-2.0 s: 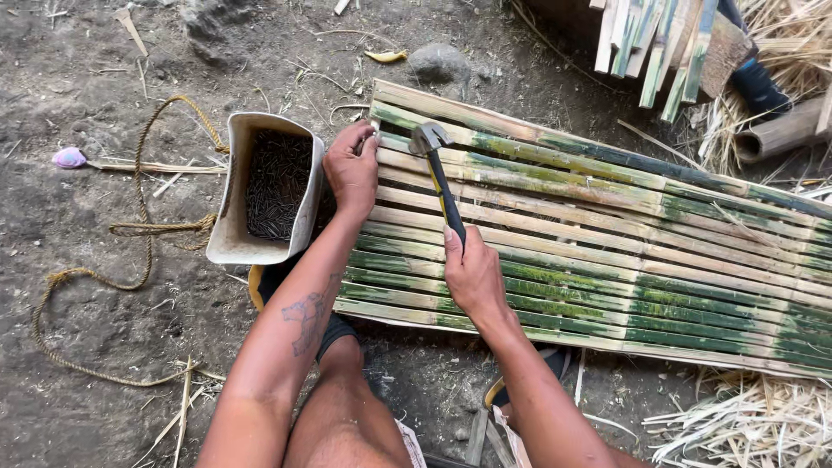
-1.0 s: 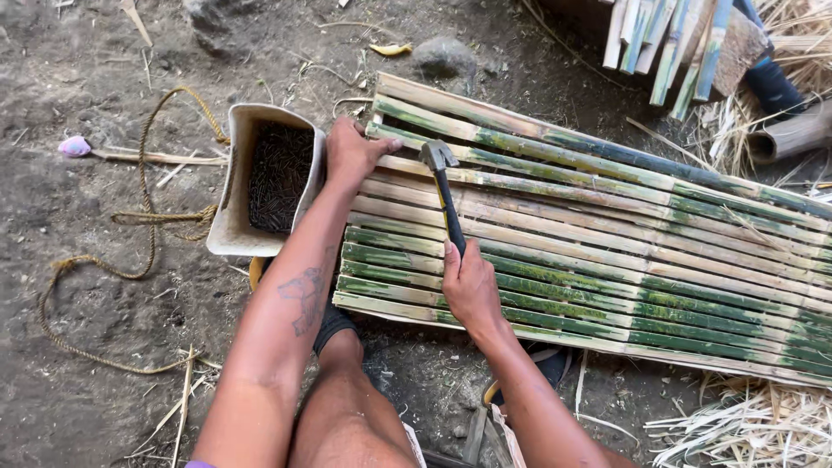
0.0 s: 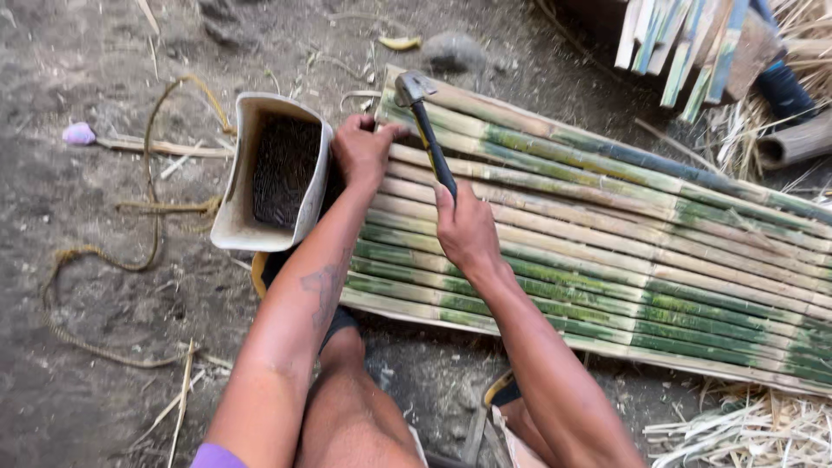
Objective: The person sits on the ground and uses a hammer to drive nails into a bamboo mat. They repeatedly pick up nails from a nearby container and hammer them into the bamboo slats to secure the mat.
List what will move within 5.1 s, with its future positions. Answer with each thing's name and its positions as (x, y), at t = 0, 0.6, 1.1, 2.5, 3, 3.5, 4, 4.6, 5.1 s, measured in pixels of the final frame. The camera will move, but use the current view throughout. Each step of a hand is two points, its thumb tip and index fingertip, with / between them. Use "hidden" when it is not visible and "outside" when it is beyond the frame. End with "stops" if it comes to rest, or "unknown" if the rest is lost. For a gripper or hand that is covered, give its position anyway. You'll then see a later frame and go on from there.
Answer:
claw hammer with black and yellow handle: (425, 127) (436, 157) (414, 184) (630, 304) (658, 319) (631, 304) (677, 311) (667, 324) (637, 297)
left hand: (403, 127)/(378, 124) (403, 125)/(374, 122) (282, 133)/(290, 137) (589, 256)/(590, 252) (590, 259)/(595, 256) (592, 259)/(595, 258) (575, 258)/(583, 250) stops
right hand: (437, 185)/(449, 198) (440, 197)/(452, 199) (428, 235)/(434, 255) (635, 351)/(624, 360) (667, 367)/(653, 371) (646, 355)/(636, 361) (671, 370)/(643, 373) (649, 353)/(635, 355) (639, 347)/(633, 344)

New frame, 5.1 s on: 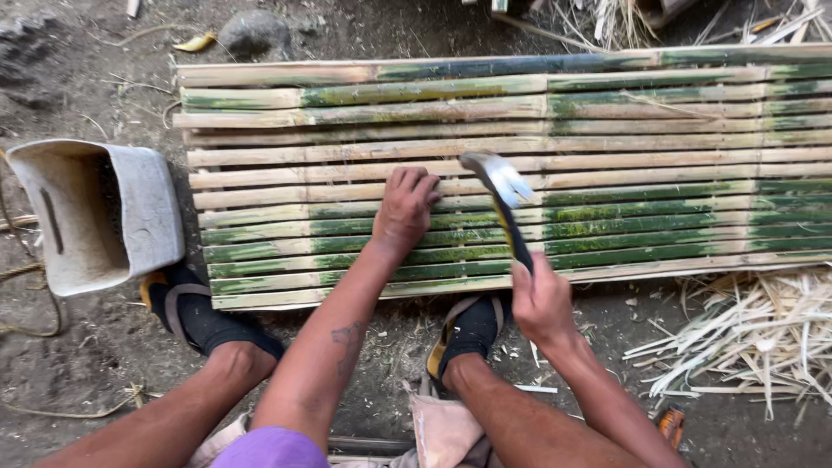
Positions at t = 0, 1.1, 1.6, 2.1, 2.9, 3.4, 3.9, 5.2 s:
claw hammer with black and yellow handle: (506, 213) (173, 213) (236, 209) (219, 217) (209, 214) (236, 216) (212, 237) (203, 217)
white plastic container of nails: (98, 216) (108, 190) (40, 199) stops
left hand: (436, 193)/(437, 179) (115, 196)/(119, 187) (10, 189)/(17, 193) (118, 189)/(115, 178) (194, 196)/(188, 189) (180, 195)/(183, 184) (205, 180)/(210, 193) (2, 185)/(2, 185)
right hand: (517, 267)/(520, 265) (208, 256)/(235, 271) (257, 261)/(277, 282) (240, 267)/(265, 272) (228, 274)/(252, 289) (254, 264)/(277, 271) (211, 288)/(234, 282) (230, 266)/(255, 269)

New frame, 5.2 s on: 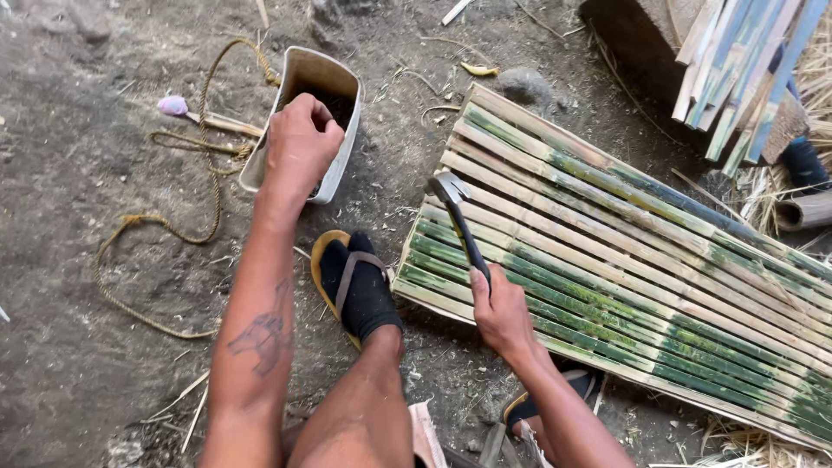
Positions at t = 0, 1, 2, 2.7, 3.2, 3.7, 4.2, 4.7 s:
claw hammer with black and yellow handle: (460, 224) (668, 314) (669, 314) (669, 309) (698, 331) (658, 309) (517, 255) (438, 216)
left hand: (331, 121)/(325, 119) (631, 263)/(632, 259) (630, 268)/(634, 265) (623, 268)/(632, 261) (622, 269)/(633, 263) (608, 268)/(620, 257) (325, 131)/(324, 130) (332, 148)/(331, 145)
right hand: (474, 277)/(480, 285) (667, 359)/(654, 365) (675, 362)/(661, 365) (678, 359)/(671, 359) (690, 372)/(673, 368) (664, 352)/(653, 353) (561, 296)/(570, 308) (452, 268)/(447, 289)

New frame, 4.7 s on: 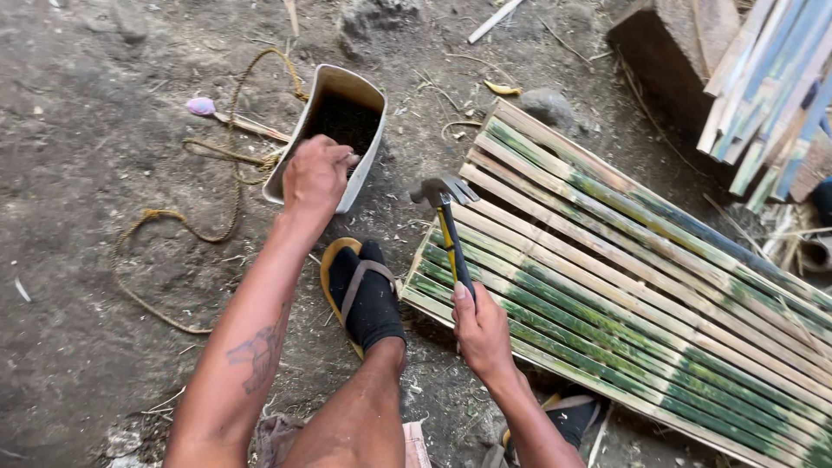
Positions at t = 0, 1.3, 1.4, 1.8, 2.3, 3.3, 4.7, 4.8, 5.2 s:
claw hammer with black and yellow handle: (450, 233) (514, 227) (515, 237) (516, 232) (515, 212) (464, 228) (708, 347) (703, 331) (689, 330)
left hand: (351, 158)/(350, 156) (459, 198)/(461, 187) (459, 197)/(460, 187) (449, 191)/(450, 178) (450, 188)/(451, 180) (362, 147)/(358, 148) (659, 284)/(659, 280) (658, 282)/(658, 279) (649, 281)/(649, 277)
right hand: (460, 286)/(454, 307) (517, 295)/(511, 307) (513, 290)/(509, 302) (516, 296)/(511, 306) (508, 278)/(503, 287) (493, 278)/(503, 291) (707, 386)/(694, 388) (701, 382)/(688, 387) (682, 376)/(661, 383)

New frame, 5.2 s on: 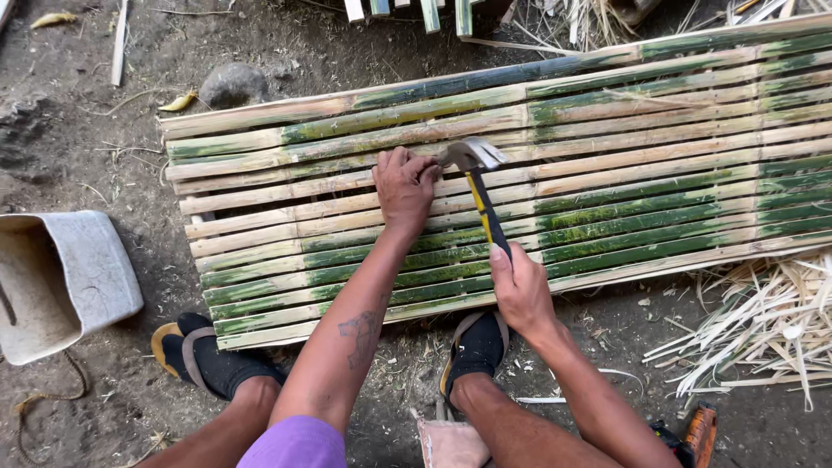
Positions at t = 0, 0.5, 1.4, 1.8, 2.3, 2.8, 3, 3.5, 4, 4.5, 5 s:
claw hammer with black and yellow handle: (481, 195) (498, 202) (528, 196) (514, 209) (356, 221) (146, 277) (127, 282) (183, 244) (212, 229) (202, 226) (216, 238)
left hand: (433, 168)/(431, 164) (413, 179)/(408, 164) (412, 178)/(411, 170) (413, 176)/(410, 170) (150, 222)/(158, 220) (107, 268)/(109, 262) (108, 274)/(101, 264) (79, 253)/(77, 247) (188, 207)/(186, 205) (188, 208)/(183, 203) (267, 239)/(236, 199)
right hand: (492, 248)/(493, 262) (513, 238)/(496, 259) (513, 268)/(507, 266) (506, 252)/(510, 252) (404, 261)/(430, 273) (182, 315)/(211, 326) (164, 329)/(186, 342) (208, 299)/(236, 302) (236, 276)/(264, 289) (229, 275)/(256, 275) (207, 308)/(228, 297)

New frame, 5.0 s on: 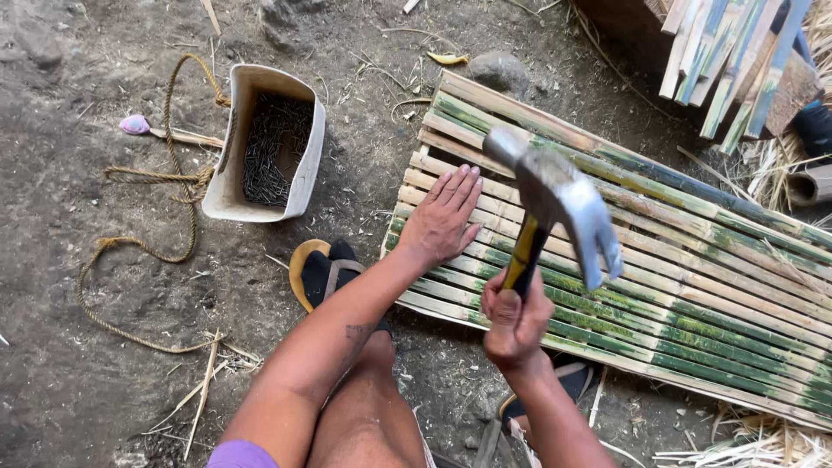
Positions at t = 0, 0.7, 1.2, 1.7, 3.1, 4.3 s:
claw hammer with black and yellow handle: (536, 227) (457, 183) (457, 199) (646, 263) (714, 292) (725, 327)
left hand: (480, 226)/(478, 180) (299, 143)/(292, 141) (284, 150)/(284, 149) (477, 184)/(483, 187) (635, 226)/(639, 222) (609, 246)/(625, 220)
right hand: (499, 282)/(494, 275) (463, 236)/(470, 251) (467, 251)/(476, 258) (672, 311)/(683, 327) (706, 335)/(687, 336) (705, 364)/(680, 351)

